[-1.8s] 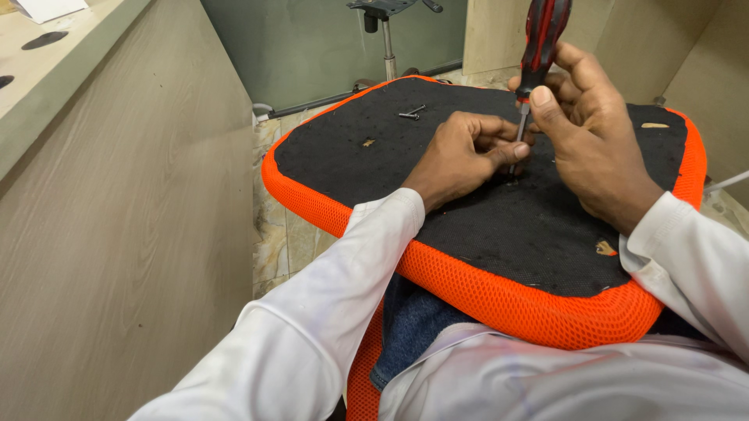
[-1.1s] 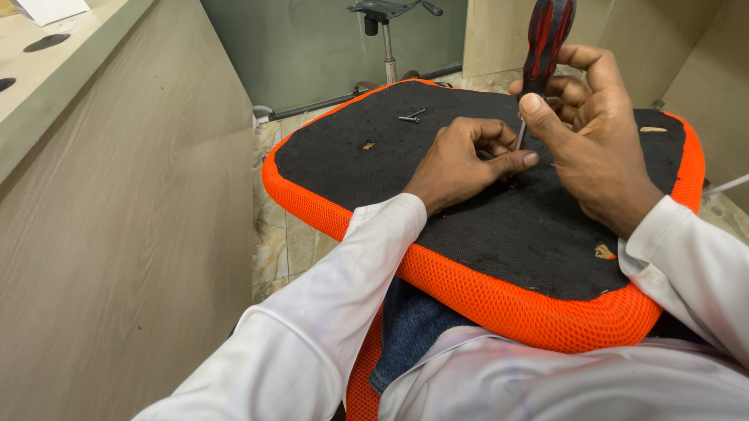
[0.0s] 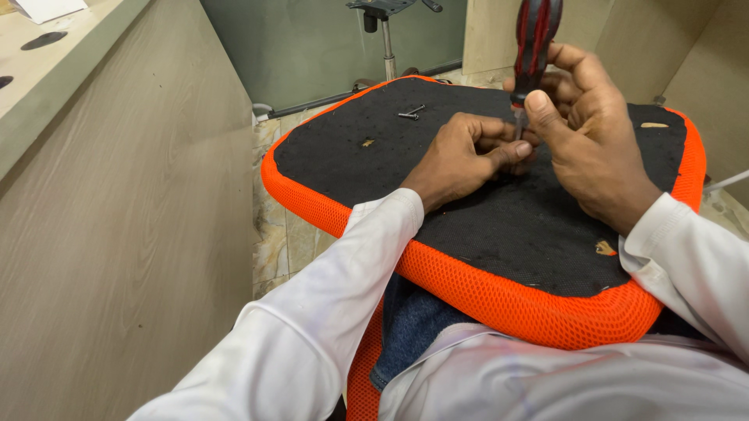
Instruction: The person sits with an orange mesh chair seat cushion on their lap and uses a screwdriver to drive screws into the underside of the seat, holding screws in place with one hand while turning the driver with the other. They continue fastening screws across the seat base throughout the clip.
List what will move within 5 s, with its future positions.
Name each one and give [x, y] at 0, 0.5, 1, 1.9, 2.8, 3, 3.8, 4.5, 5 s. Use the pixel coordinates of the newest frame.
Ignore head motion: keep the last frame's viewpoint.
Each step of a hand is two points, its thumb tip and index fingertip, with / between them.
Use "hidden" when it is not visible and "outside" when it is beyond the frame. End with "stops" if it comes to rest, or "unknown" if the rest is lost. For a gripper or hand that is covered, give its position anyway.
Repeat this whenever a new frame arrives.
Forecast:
left hand: [531, 149]/[533, 145] [532, 149]/[531, 141] [530, 163]/[507, 161] [531, 152]/[528, 145] [532, 161]/[505, 162] [532, 156]/[519, 156] [533, 154]/[528, 149] [532, 166]/[507, 165] [528, 165]/[514, 157]
right hand: [531, 101]/[537, 53] [525, 99]/[548, 52] [520, 104]/[551, 51] [530, 100]/[527, 58] [514, 112]/[532, 52] [527, 101]/[560, 55] [526, 102]/[522, 64] [510, 113]/[519, 68] [514, 111]/[521, 70]

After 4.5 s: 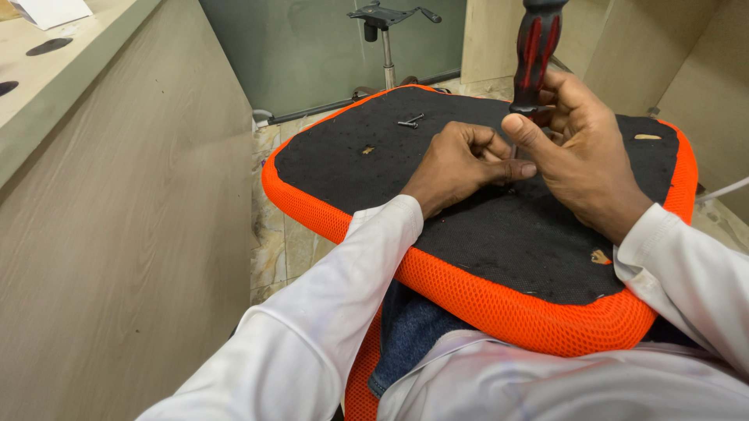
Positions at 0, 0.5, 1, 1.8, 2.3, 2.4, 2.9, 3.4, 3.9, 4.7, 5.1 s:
left hand: [529, 173]/[504, 172] [525, 172]/[512, 165] [523, 165]/[518, 156] [528, 171]/[509, 170] [522, 171]/[509, 167] [528, 156]/[533, 149] [527, 165]/[511, 162] [531, 168]/[521, 166] [526, 160]/[526, 149] [530, 171]/[514, 167] [528, 159]/[528, 152]
right hand: [507, 122]/[516, 78] [512, 119]/[518, 79] [510, 120]/[523, 71] [512, 121]/[521, 69] [516, 112]/[528, 63] [518, 113]/[524, 64] [515, 115]/[526, 62] [515, 116]/[531, 59] [540, 102]/[545, 67] [508, 124]/[539, 63] [527, 111]/[529, 67]

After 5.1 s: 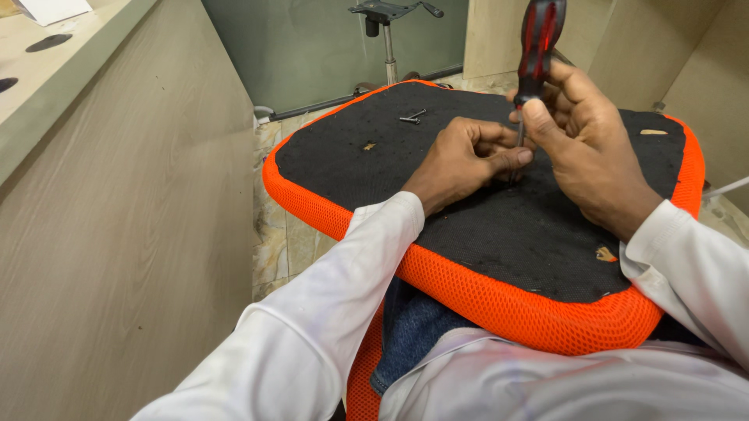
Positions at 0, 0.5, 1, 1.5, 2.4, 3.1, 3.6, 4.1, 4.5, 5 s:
red and black screwdriver: [532, 71] [537, 72] [551, 69] [539, 72] [531, 71] [533, 71] [546, 73] [526, 71] [527, 72] [554, 73]
left hand: [531, 156]/[530, 149] [528, 160]/[527, 149] [528, 160]/[537, 148] [524, 163]/[523, 149] [525, 167]/[508, 161] [529, 167]/[507, 163] [528, 168]/[509, 164] [530, 166]/[512, 163] [536, 156]/[536, 150] [535, 156]/[532, 146]
right hand: [530, 108]/[532, 64] [532, 97]/[529, 57] [527, 103]/[537, 53] [518, 109]/[544, 58] [513, 117]/[526, 53] [519, 109]/[543, 47] [514, 119]/[531, 66] [518, 113]/[534, 53] [529, 108]/[529, 60] [537, 94]/[550, 53]

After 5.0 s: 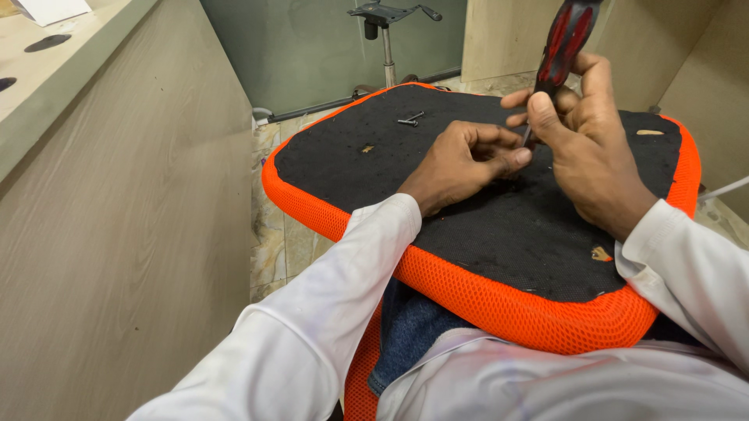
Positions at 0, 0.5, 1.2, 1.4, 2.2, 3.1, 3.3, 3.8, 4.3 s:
red and black screwdriver: [551, 75] [550, 77] [525, 73] [535, 73] [540, 74] [520, 73] [516, 72] [531, 73] [523, 74]
left hand: [532, 157]/[529, 148] [529, 166]/[518, 158] [528, 154]/[532, 150] [528, 165]/[514, 162] [528, 167]/[514, 165] [524, 156]/[526, 151] [525, 162]/[515, 159] [527, 157]/[525, 151] [529, 158]/[526, 151]
right hand: [534, 96]/[548, 55] [526, 107]/[550, 65] [531, 103]/[530, 67] [516, 113]/[524, 66] [522, 107]/[559, 62] [525, 107]/[521, 65] [511, 117]/[512, 72] [525, 105]/[532, 59] [524, 108]/[535, 68]

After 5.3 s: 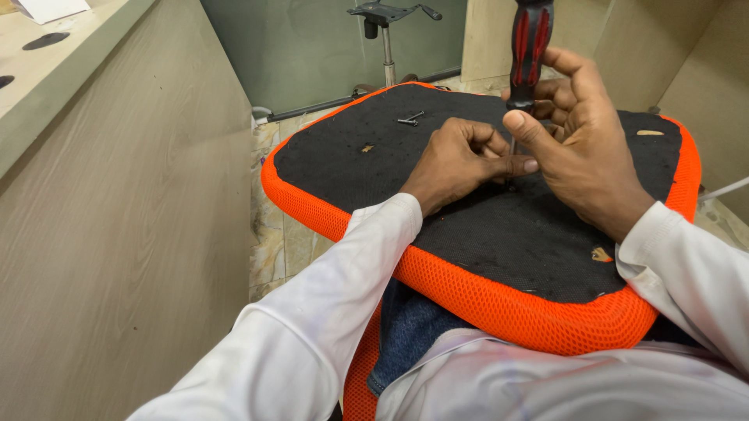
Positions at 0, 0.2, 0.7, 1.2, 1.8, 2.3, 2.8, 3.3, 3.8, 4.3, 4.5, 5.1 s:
red and black screwdriver: [524, 72] [527, 72] [543, 76] [537, 74] [533, 74] [521, 74] [524, 73] [520, 73] [545, 75] [536, 73] [527, 73] [520, 74]
left hand: [530, 168]/[505, 169] [530, 154]/[528, 158] [527, 162]/[515, 163] [528, 164]/[506, 163] [531, 171]/[498, 172] [530, 168]/[512, 165] [529, 155]/[524, 151] [525, 152]/[535, 150] [525, 155]/[524, 156] [525, 161]/[513, 159] [528, 152]/[525, 150] [522, 156]/[515, 160]
right hand: [513, 116]/[538, 55] [523, 108]/[537, 63] [518, 108]/[548, 60] [517, 111]/[546, 53] [514, 115]/[546, 54] [513, 118]/[522, 67] [517, 110]/[520, 62] [520, 111]/[528, 60] [520, 102]/[526, 54] [516, 115]/[545, 57] [519, 112]/[524, 51] [511, 114]/[529, 67]

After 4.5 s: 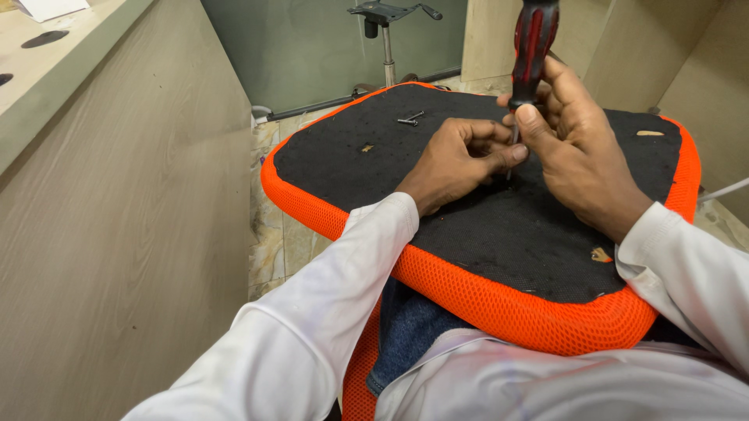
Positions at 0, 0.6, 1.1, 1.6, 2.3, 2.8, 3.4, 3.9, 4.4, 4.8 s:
red and black screwdriver: [527, 72] [520, 74] [545, 77] [542, 75] [539, 74] [536, 73] [547, 75] [522, 72] [536, 72] [534, 68]
left hand: [528, 151]/[525, 149] [522, 155]/[515, 159] [528, 163]/[511, 164] [531, 159]/[509, 172] [531, 160]/[506, 173] [529, 155]/[514, 167] [530, 163]/[508, 169] [521, 164]/[514, 158] [527, 165]/[526, 149] [525, 163]/[523, 153]
right hand: [518, 112]/[524, 50] [511, 113]/[529, 66] [517, 111]/[547, 58] [517, 108]/[545, 65] [514, 111]/[539, 71] [513, 112]/[539, 70] [521, 113]/[558, 61] [514, 117]/[540, 66] stops

